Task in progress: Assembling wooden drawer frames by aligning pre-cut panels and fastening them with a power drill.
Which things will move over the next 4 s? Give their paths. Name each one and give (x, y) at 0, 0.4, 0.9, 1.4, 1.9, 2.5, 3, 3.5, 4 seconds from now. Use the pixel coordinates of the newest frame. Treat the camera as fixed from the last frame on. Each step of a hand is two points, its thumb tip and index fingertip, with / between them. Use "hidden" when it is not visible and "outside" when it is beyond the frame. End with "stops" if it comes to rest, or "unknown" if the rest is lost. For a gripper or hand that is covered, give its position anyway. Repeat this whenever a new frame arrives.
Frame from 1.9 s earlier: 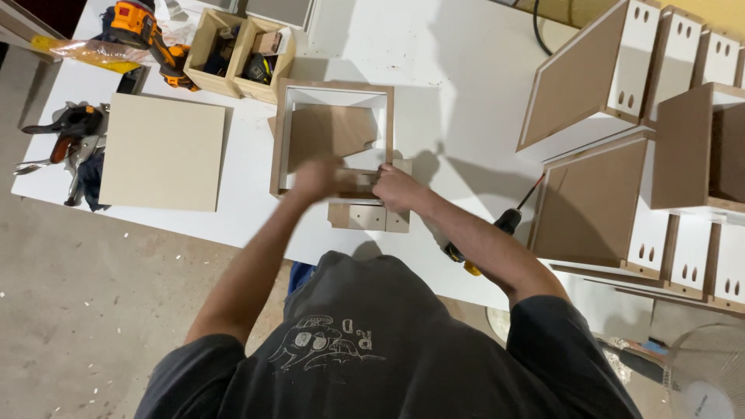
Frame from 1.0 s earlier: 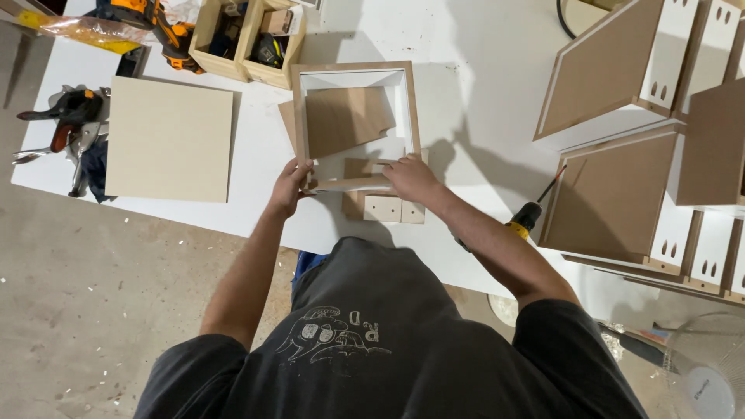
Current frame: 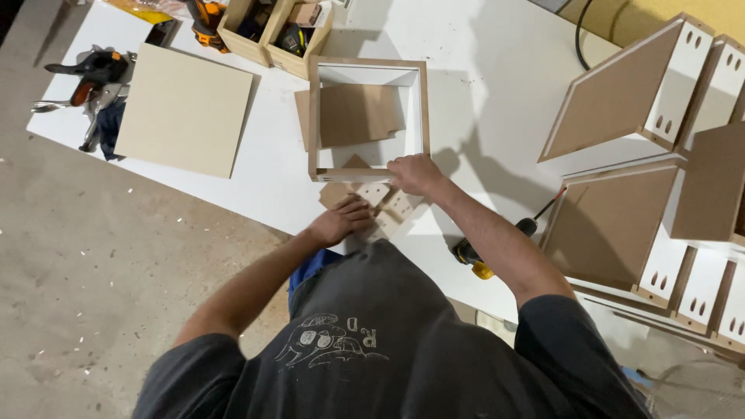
white and brown wooden drawer frame: (369, 120) (371, 120) (383, 125) (419, 124) (414, 121) (405, 127) stops
wooden corner jig with blocks: (370, 203) (336, 206) (336, 206) (336, 206) (343, 202) (351, 172) stops
thin brown wooden board: (350, 115) (350, 115) (368, 110) (404, 113) stops
left hand: (363, 233)/(373, 221) (288, 153)/(283, 144) (323, 112)/(323, 95) (352, 111)/(350, 93) (343, 188)/(307, 161) (338, 146)/(332, 129) (339, 146)/(334, 131) (346, 146)/(341, 132) (323, 164)/(324, 149)
right hand: (393, 182)/(390, 171) (395, 181)/(391, 170) (396, 185)/(400, 178) (420, 188)/(426, 182) (420, 188)/(422, 177) (416, 190)/(421, 183) (414, 188)/(416, 179) (413, 189)/(413, 179) (331, 99)/(362, 105)

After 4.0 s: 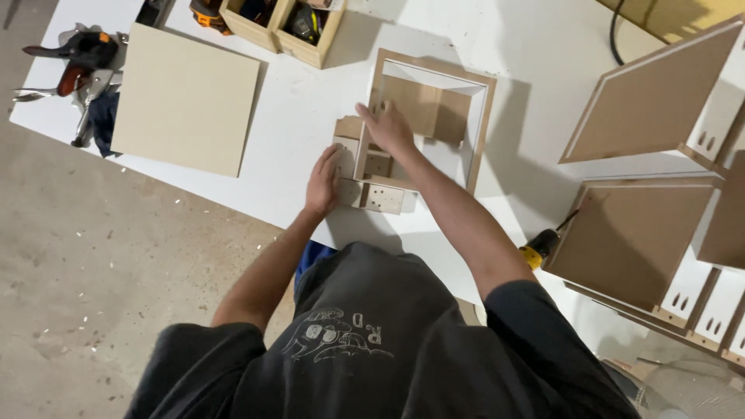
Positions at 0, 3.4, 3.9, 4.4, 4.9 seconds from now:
yellow and black cordless drill: (531, 256) (534, 272) (535, 273) (529, 270) (517, 266)
right hand: (354, 104)/(384, 106) (504, 260)/(516, 249) (505, 258)/(519, 250) (501, 259)/(510, 249) (486, 251)/(503, 245)

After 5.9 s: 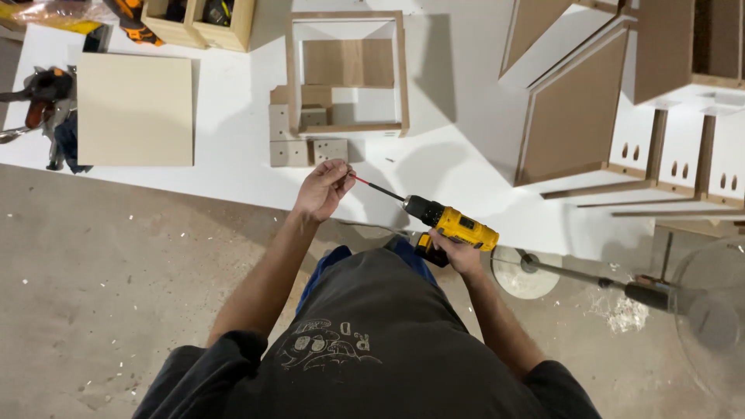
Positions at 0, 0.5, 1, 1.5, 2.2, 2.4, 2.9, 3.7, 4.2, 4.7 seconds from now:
white and brown wooden drawer frame: (347, 74) (347, 74) (347, 74) (347, 74) (349, 76) (345, 77) (335, 70) (356, 58) stops
yellow and black cordless drill: (458, 226) (427, 254) (458, 214) (471, 174) (475, 171) (475, 171) (475, 171) (475, 171) (476, 172) (449, 169)
small metal screw: (348, 173) (324, 188) (379, 124) (425, 69) (427, 73) (427, 73) (427, 73) (427, 73) (423, 74) (346, 132)
left hand: (345, 167)/(343, 165) (324, 185)/(321, 178) (366, 138)/(361, 138) (324, 186)/(319, 184) (301, 69)/(287, 67) (287, 73)/(289, 66) (324, 83)/(320, 74) (333, 130)/(325, 110) (333, 131)/(328, 114) (333, 129)/(329, 116)
right hand: (428, 228)/(439, 251) (403, 250)/(410, 272) (433, 209)/(441, 207) (449, 176)/(461, 168) (309, 180)/(310, 163) (290, 163)/(292, 146) (292, 161)/(293, 146) (357, 175)/(364, 164) (451, 174)/(467, 169) (427, 191)/(429, 198)

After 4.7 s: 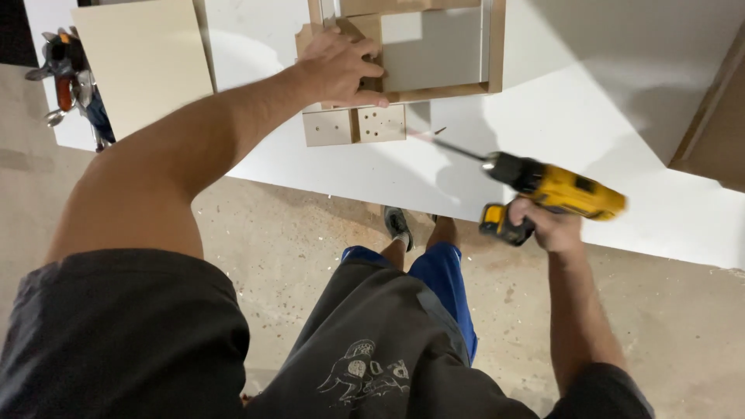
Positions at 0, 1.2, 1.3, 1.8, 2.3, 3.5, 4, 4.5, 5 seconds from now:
yellow and black cordless drill: (562, 190) (489, 118) (488, 117) (487, 116) (487, 115) (481, 121) (481, 248) (568, 299) (510, 319)
small metal screw: (402, 130) (355, 100) hidden hidden hidden hidden hidden hidden hidden
small metal screw: (440, 130) (440, 130) (440, 130) (440, 130) (440, 130) (440, 130) (440, 130) (414, 158) (384, 191)
left hand: (387, 103)/(383, 75) (390, 100)/(392, 66) (390, 100)/(395, 64) (392, 99)/(398, 62) (394, 98)/(399, 60) (391, 100)/(401, 54) (396, 100)/(405, 46) (441, 133)/(448, 124) (380, 189)/(378, 184)
right hand: (519, 198)/(522, 210) (462, 140)/(459, 146) (462, 141)/(460, 146) (459, 141)/(464, 147) (458, 142)/(463, 148) (451, 146)/(456, 149) (449, 248)/(456, 247) (520, 276)/(507, 299) (470, 291)/(471, 319)

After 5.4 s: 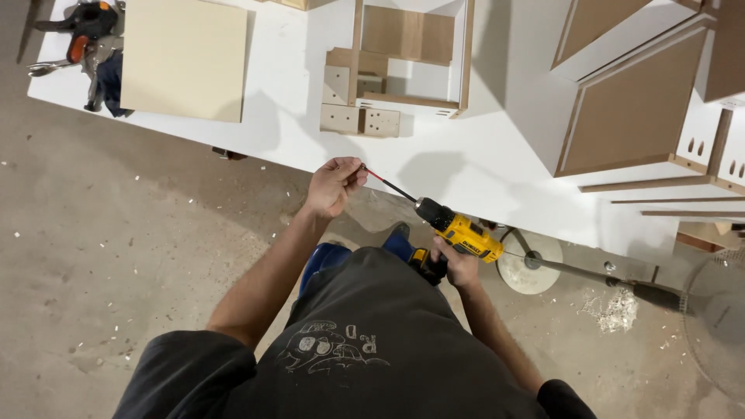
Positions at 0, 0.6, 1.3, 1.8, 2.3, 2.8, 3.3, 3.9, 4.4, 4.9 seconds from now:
yellow and black cordless drill: (464, 233) (458, 243) (473, 138) (472, 130) (471, 116) (466, 118) stops
small metal screw: (361, 166) (352, 176) (376, 101) (378, 96) (378, 90) hidden hidden hidden hidden hidden
left hand: (357, 162)/(355, 163) (361, 171)/(355, 169) (357, 99)/(356, 93) (362, 101)/(359, 97) (355, 106)/(352, 104) (360, 102)/(357, 98) (360, 99)/(357, 96) (358, 100)/(355, 96) (358, 99)/(360, 87) (351, 103)/(356, 89)
right hand: (432, 236)/(434, 260) (429, 243)/(430, 268) (447, 156)/(443, 158) (447, 146)/(441, 149) (444, 134)/(441, 141) (440, 136)/(439, 144) stops

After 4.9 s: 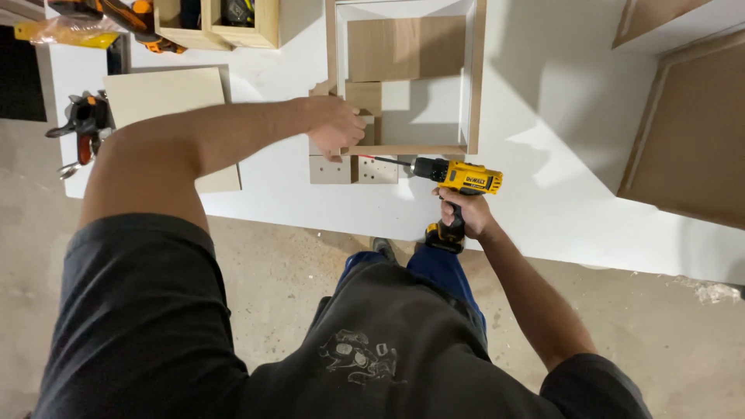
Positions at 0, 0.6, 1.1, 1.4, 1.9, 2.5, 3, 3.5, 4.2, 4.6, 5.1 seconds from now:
white and brown wooden drawer frame: (406, 73) (406, 73) (406, 73) (406, 73) (406, 73) (406, 73) (406, 73) (406, 73) (376, 86) (375, 85) (382, 81)
yellow and black cordless drill: (464, 177) (461, 177) (458, 178) (455, 184) (434, 240) (568, 204) (575, 201) stops
left hand: (336, 162)/(340, 142) (336, 161)/(341, 144) (335, 162)/(340, 146) (336, 162)/(340, 146) (332, 160)/(336, 138) (348, 159)/(336, 143) (349, 166)/(337, 138) (345, 134)/(325, 129) (314, 134)/(320, 131) (311, 136)/(322, 134) (315, 126)/(323, 127)
right hand: (438, 192)/(435, 196) (435, 192)/(438, 199) (431, 194)/(436, 201) (432, 195)/(433, 201) (412, 245)/(407, 256) (547, 200)/(555, 198) (543, 218)/(575, 212) (362, 175)/(359, 155) (331, 165)/(346, 171) (330, 165)/(351, 167) (328, 165)/(344, 163)

